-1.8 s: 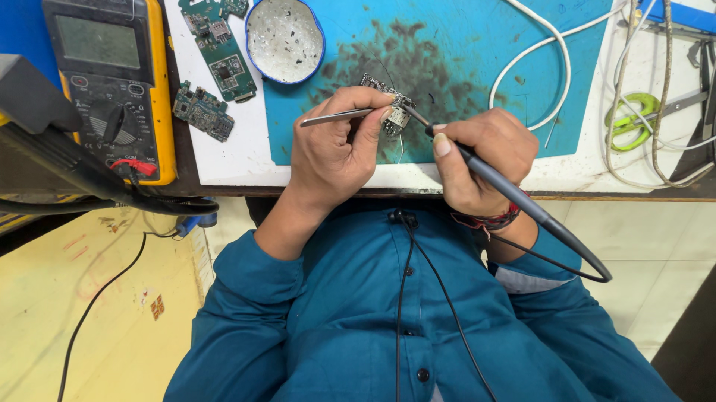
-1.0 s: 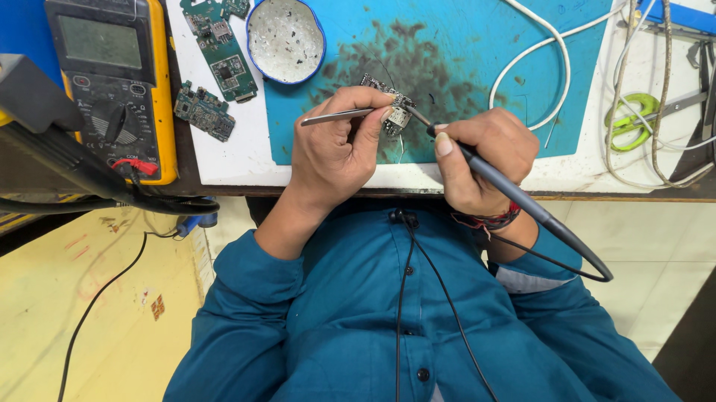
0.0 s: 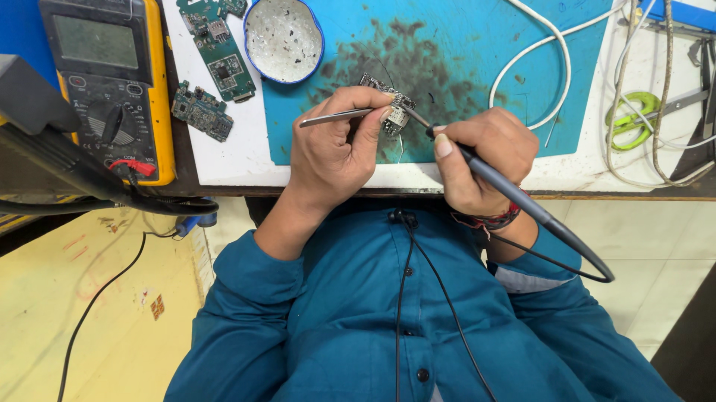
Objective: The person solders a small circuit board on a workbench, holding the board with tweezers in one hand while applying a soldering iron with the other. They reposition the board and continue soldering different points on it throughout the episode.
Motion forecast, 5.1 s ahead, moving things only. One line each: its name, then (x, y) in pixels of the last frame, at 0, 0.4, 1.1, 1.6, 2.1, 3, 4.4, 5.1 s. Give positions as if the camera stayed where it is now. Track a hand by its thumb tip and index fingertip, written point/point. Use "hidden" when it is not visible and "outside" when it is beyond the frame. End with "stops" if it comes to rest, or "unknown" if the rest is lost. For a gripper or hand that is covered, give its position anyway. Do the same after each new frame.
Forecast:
grey soldering iron: (492, 175) (494, 174) (494, 174) (495, 174) (497, 174) (516, 141) (463, 149) (481, 181)
metal tweezers: (343, 115) (343, 114) (342, 114) (342, 113) (343, 114) (338, 113) (323, 113) (333, 107)
small circuit board with silver shields: (388, 103) (389, 103) (388, 103) (388, 102) (389, 103) (387, 102) (382, 87) (384, 86)
left hand: (386, 106)/(383, 95) (385, 106)/(382, 95) (386, 106)/(383, 95) (385, 105)/(382, 95) (385, 107)/(382, 96) (385, 106)/(380, 98) (372, 106)/(368, 96) (378, 102)/(372, 97)
right hand: (442, 138)/(446, 134) (444, 134)/(449, 132) (445, 133)/(450, 135) (445, 134)/(449, 135) (448, 135)/(453, 136) (479, 95)/(478, 99) (430, 113)/(451, 88) (429, 142)/(438, 136)

